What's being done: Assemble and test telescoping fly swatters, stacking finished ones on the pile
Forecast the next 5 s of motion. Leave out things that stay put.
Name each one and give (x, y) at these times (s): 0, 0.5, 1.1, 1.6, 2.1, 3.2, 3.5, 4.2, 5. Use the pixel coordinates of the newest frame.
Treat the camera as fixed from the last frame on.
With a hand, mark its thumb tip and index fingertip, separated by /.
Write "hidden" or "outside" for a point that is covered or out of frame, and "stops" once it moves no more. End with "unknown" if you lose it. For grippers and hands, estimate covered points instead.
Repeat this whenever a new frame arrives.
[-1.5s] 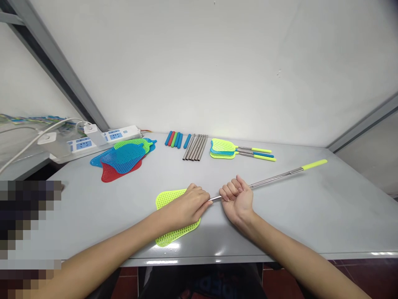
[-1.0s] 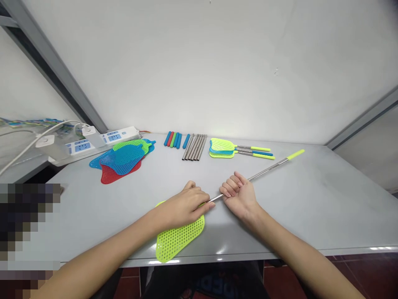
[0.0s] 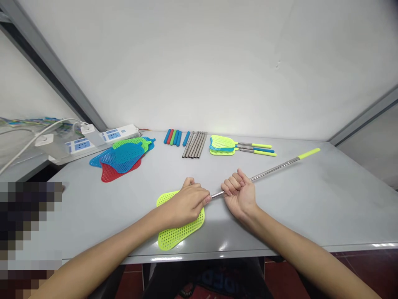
neon yellow telescoping fly swatter: (229, 189) (233, 185) (226, 184) (224, 177) (221, 174) (220, 182) (221, 182) (228, 182) (230, 183)
left hand: (211, 199)/(202, 209) (212, 196)/(204, 207) (207, 195)/(195, 203) (201, 186)/(203, 187) (192, 182)/(201, 181) (198, 188)/(195, 196) (198, 187)/(192, 199) (199, 188)/(191, 200) (203, 190)/(192, 201)
right hand: (239, 170)/(243, 186) (241, 165)/(247, 180) (251, 162)/(253, 165) (259, 160)/(262, 161) (257, 162)/(260, 164) (258, 163)/(262, 177) (259, 162)/(263, 177) (266, 162)/(268, 180) (261, 165)/(263, 182)

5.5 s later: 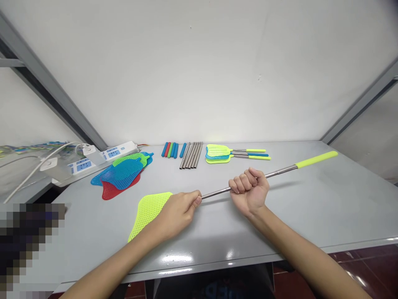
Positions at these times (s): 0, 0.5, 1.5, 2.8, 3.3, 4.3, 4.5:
neon yellow telescoping fly swatter: (225, 190) (224, 191) (223, 193) (211, 192) (214, 194) (213, 197) (213, 197)
left hand: (201, 198)/(193, 211) (202, 199)/(196, 211) (208, 200)/(202, 212) (201, 196)/(196, 206) (202, 199)/(198, 207) stops
right hand: (250, 171)/(254, 187) (245, 173)/(251, 188) (240, 174)/(245, 190) (251, 168)/(255, 179) (253, 171)/(258, 183) (248, 176)/(252, 190) (248, 176)/(252, 189)

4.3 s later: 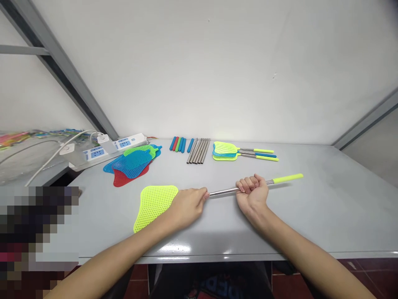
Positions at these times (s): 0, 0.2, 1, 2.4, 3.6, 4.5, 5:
neon yellow telescoping fly swatter: (218, 193) (217, 193) (218, 194) (217, 192) (221, 192) (222, 192) (226, 190)
right hand: (255, 175)/(257, 189) (255, 175)/(257, 188) (252, 177)/(254, 189) (247, 172)/(252, 184) (255, 165)/(262, 174) (261, 166)/(265, 175) (265, 168)/(267, 179)

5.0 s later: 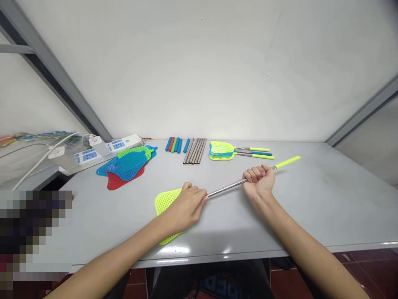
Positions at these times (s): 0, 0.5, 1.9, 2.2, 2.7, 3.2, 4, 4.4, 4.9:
left hand: (208, 199)/(203, 209) (212, 198)/(207, 209) (209, 199)/(204, 210) (209, 199)/(203, 210) (209, 200)/(202, 210) (210, 199)/(202, 210) (210, 198)/(201, 207) (208, 196)/(200, 206) (210, 195)/(203, 201)
right hand: (261, 166)/(263, 177) (257, 165)/(260, 177) (262, 165)/(265, 172) (262, 166)/(265, 173) (262, 166)/(265, 175) (262, 164)/(264, 175) (263, 157)/(267, 170) (266, 159)/(267, 176) (263, 154)/(264, 168)

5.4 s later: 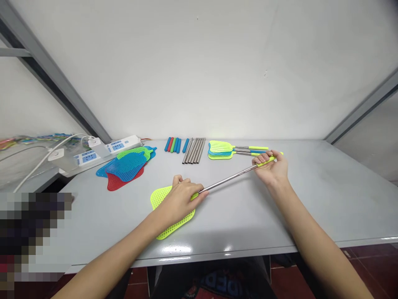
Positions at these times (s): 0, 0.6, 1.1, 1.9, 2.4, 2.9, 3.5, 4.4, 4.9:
neon yellow telescoping fly swatter: (218, 184) (217, 188) (217, 187) (216, 187) (216, 189) (215, 190) (215, 191) stops
left hand: (208, 194)/(200, 202) (207, 196)/(197, 208) (206, 196)/(195, 207) (204, 195)/(195, 206) (206, 197)/(195, 207) (206, 197)/(195, 208) (208, 198)/(197, 208) (211, 198)/(201, 211) (213, 197)/(203, 210)
right hand: (270, 151)/(273, 157) (267, 153)/(272, 165) (269, 154)/(273, 167) (269, 156)/(271, 169) (267, 157)/(267, 171) (263, 158)/(264, 173) (259, 159)/(261, 173) (253, 162)/(255, 177) (252, 163)/(254, 177)

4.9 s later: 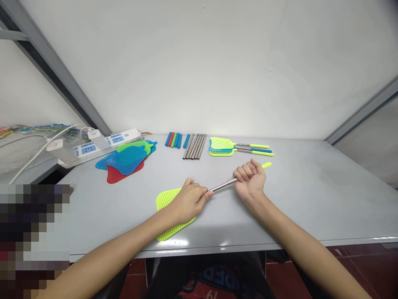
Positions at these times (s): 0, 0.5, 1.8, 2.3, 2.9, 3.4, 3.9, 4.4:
neon yellow telescoping fly swatter: (214, 190) (213, 191) (212, 193) (210, 193) (208, 191) stops

